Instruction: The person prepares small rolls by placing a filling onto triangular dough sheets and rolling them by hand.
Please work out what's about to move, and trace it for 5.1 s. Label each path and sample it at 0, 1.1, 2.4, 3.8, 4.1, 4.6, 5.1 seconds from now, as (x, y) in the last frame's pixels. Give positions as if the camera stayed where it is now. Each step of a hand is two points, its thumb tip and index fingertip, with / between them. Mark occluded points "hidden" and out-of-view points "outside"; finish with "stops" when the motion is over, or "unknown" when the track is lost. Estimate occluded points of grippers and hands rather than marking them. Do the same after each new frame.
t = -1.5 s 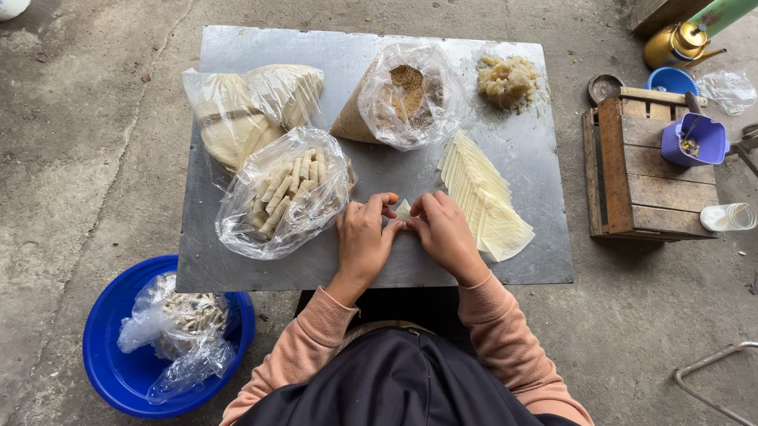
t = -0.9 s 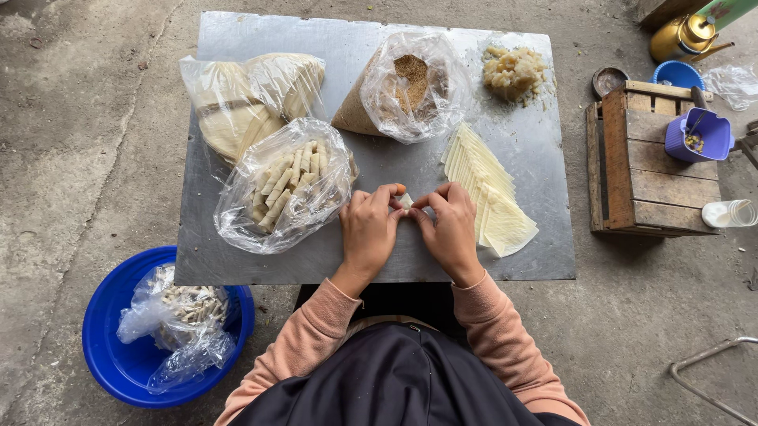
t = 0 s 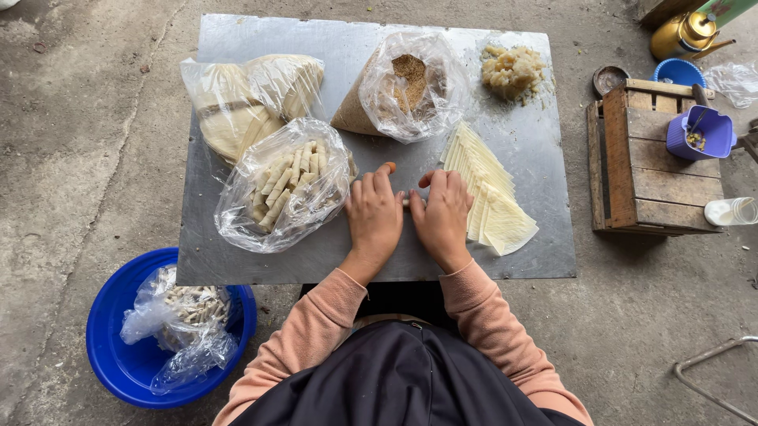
small rolled dough sheet: (405, 200) (427, 205) hidden hidden hidden hidden hidden
triangular dough sheet: (510, 231) (510, 231) (516, 223) (411, 216) stops
left hand: (402, 194)/(388, 166) (413, 207)/(396, 177) (474, 247)/(493, 224) (406, 216)/(385, 188) (421, 229)/(386, 184) (387, 221)/(382, 194) (389, 224)/(382, 195)
right hand: (412, 193)/(425, 184) (433, 216)/(427, 211) (532, 218)/(534, 214) (414, 113)/(404, 109) (421, 83)/(414, 81) (427, 82)/(418, 76) (451, 83)/(440, 80)

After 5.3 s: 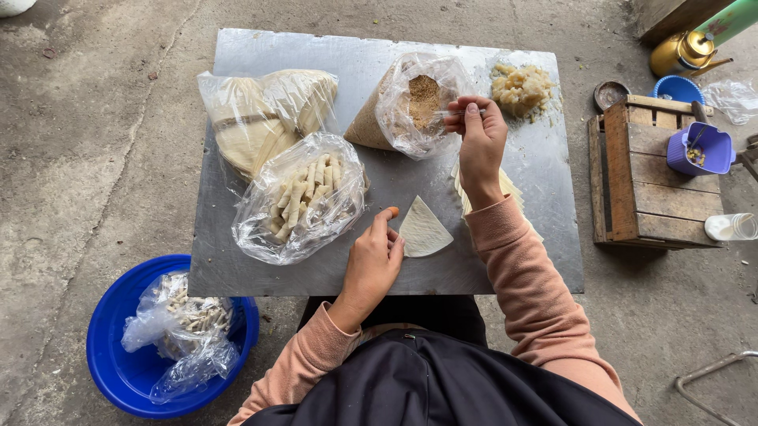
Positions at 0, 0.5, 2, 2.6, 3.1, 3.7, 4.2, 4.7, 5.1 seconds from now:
small clear plastic spoon: (443, 114) (466, 133) (459, 225) hidden hidden hidden hidden hidden hidden
left hand: (402, 239)/(395, 210) (397, 240)/(390, 212) (399, 239)/(391, 211) (404, 244)/(398, 215) (412, 245)/(402, 214) (409, 243)/(402, 213) (403, 247)/(415, 228) (410, 246)/(417, 225) (413, 250)/(418, 229)
right hand: (473, 105)/(461, 101) (524, 141)/(514, 131) (500, 233)/(489, 227) (445, 185)/(458, 163) (440, 245)/(447, 241) (420, 247)/(417, 238) (420, 263)/(415, 242) (421, 262)/(418, 243) (425, 249)/(421, 241)

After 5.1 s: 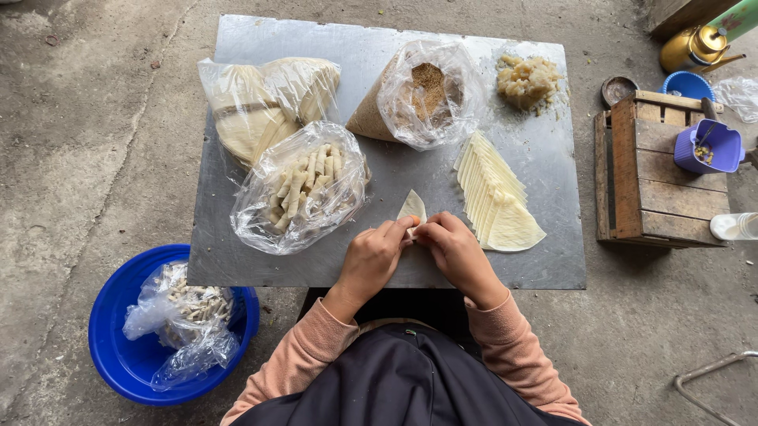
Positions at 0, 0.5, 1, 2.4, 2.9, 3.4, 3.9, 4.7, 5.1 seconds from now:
triangular dough sheet: (412, 217) (409, 213) (412, 210) (411, 208) (410, 208) (410, 202) (418, 197) (295, 219) hidden
triangular dough sheet: (515, 230) (515, 230) (515, 230) (515, 230) (515, 230) (515, 230) (503, 236) (425, 205) (423, 221)
left hand: (410, 240)/(415, 219) (408, 226)/(407, 195) (405, 232)/(413, 210) (405, 216)/(406, 204) (407, 212)/(408, 198) (405, 189)/(393, 166) (419, 202)/(419, 177) (386, 227)/(383, 204) (403, 231)/(393, 199)
right hand: (422, 239)/(418, 231) (416, 227)/(420, 219) (424, 235)/(419, 224) (418, 214)/(420, 209) (419, 208)/(418, 205) (413, 192)/(423, 177) (481, 254)/(489, 233) (408, 233)/(403, 219) (461, 160)/(474, 136)

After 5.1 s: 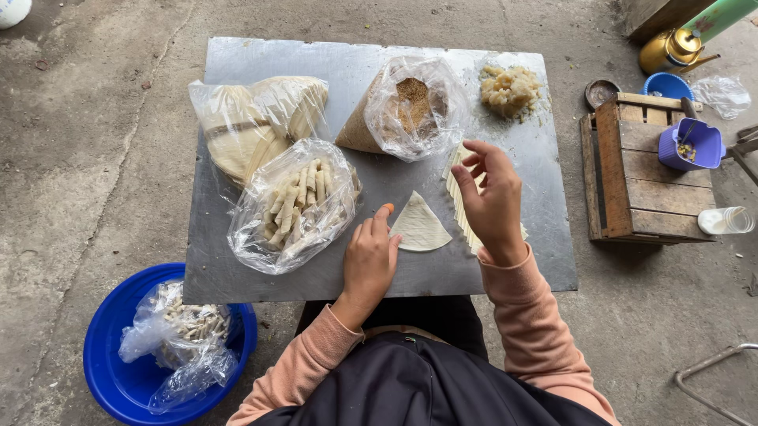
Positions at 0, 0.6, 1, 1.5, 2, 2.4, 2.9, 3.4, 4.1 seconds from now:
small clear plastic spoon: hidden hidden (425, 105) (439, 99) (449, 198) (432, 230) (435, 241) (452, 236) (439, 246)
right hand: (454, 166)/(465, 142) (413, 119)/(413, 112) (436, 90)/(434, 88) (466, 90)/(462, 90) (488, 194)/(482, 189) (458, 228)/(453, 222) (465, 246)/(457, 240) (481, 244)/(478, 235) (465, 254)/(460, 248)

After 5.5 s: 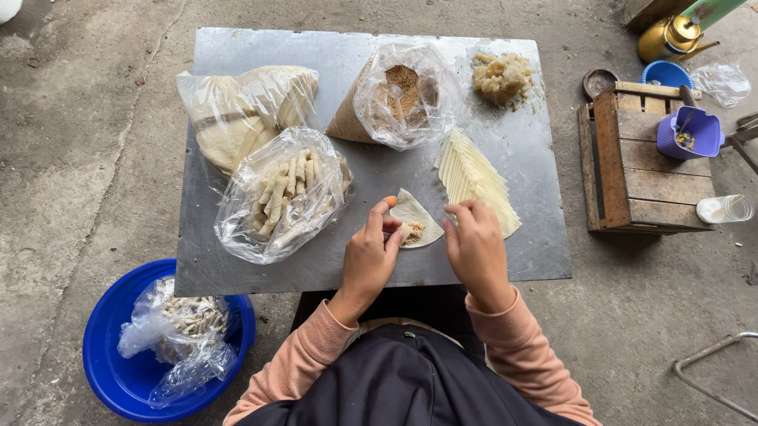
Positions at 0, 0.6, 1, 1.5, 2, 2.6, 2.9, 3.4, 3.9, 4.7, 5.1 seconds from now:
triangular dough sheet: (415, 222) (411, 220) (410, 215) (409, 211) (408, 212) (406, 212) (408, 209) (400, 207) (408, 210) (408, 206) (403, 201)
left hand: (402, 230)/(392, 200) (407, 229)/(399, 198) (406, 228)/(400, 198) (403, 245)/(406, 210) (403, 249)/(411, 219) (405, 241)/(411, 217) (405, 228)/(408, 215) (402, 223)/(399, 197) (407, 231)/(409, 207) (405, 224)/(406, 199) (401, 212)/(394, 190)
right hand: (446, 221)/(448, 207) (435, 226)/(440, 225) (418, 235)/(418, 221) (416, 240)/(408, 226) (413, 243)/(409, 231) (415, 239)/(409, 230) (417, 233)/(409, 227) (414, 223)/(419, 212) (417, 232)/(415, 228) (421, 224)/(416, 222) (411, 210)/(415, 208)

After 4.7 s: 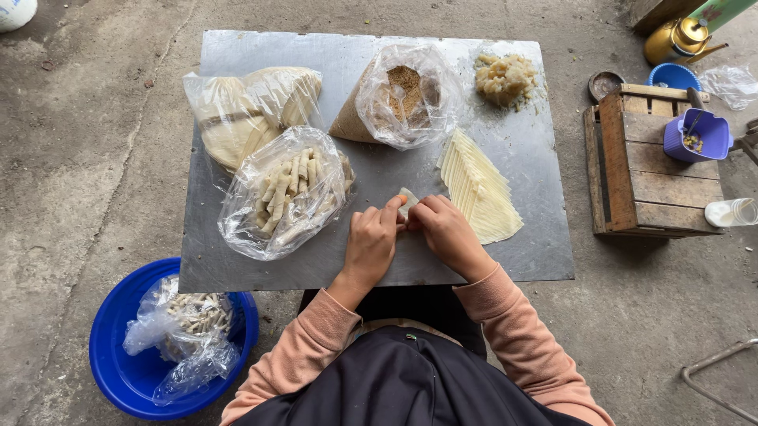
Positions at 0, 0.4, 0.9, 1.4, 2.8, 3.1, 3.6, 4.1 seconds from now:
triangular dough sheet: (406, 206) (401, 201) (402, 205) (401, 212) (400, 204) (405, 197) (293, 183) hidden
triangular dough sheet: (496, 221) (496, 221) (496, 221) (496, 221) (496, 221) (495, 218) (493, 212) (504, 196)
left hand: (402, 223)/(403, 198) (398, 211)/(391, 190) (399, 212)/(404, 192) (398, 220)/(389, 198) (393, 206)/(385, 174) (396, 202)/(391, 178) (288, 199)/(257, 175) (289, 203)/(257, 180)
right hand: (418, 223)/(413, 220) (408, 210)/(412, 207) (418, 214)/(411, 212) (410, 216)/(411, 214) (414, 168)/(420, 166) (462, 186)/(467, 179) (480, 226)/(484, 220) (525, 182)/(525, 184)

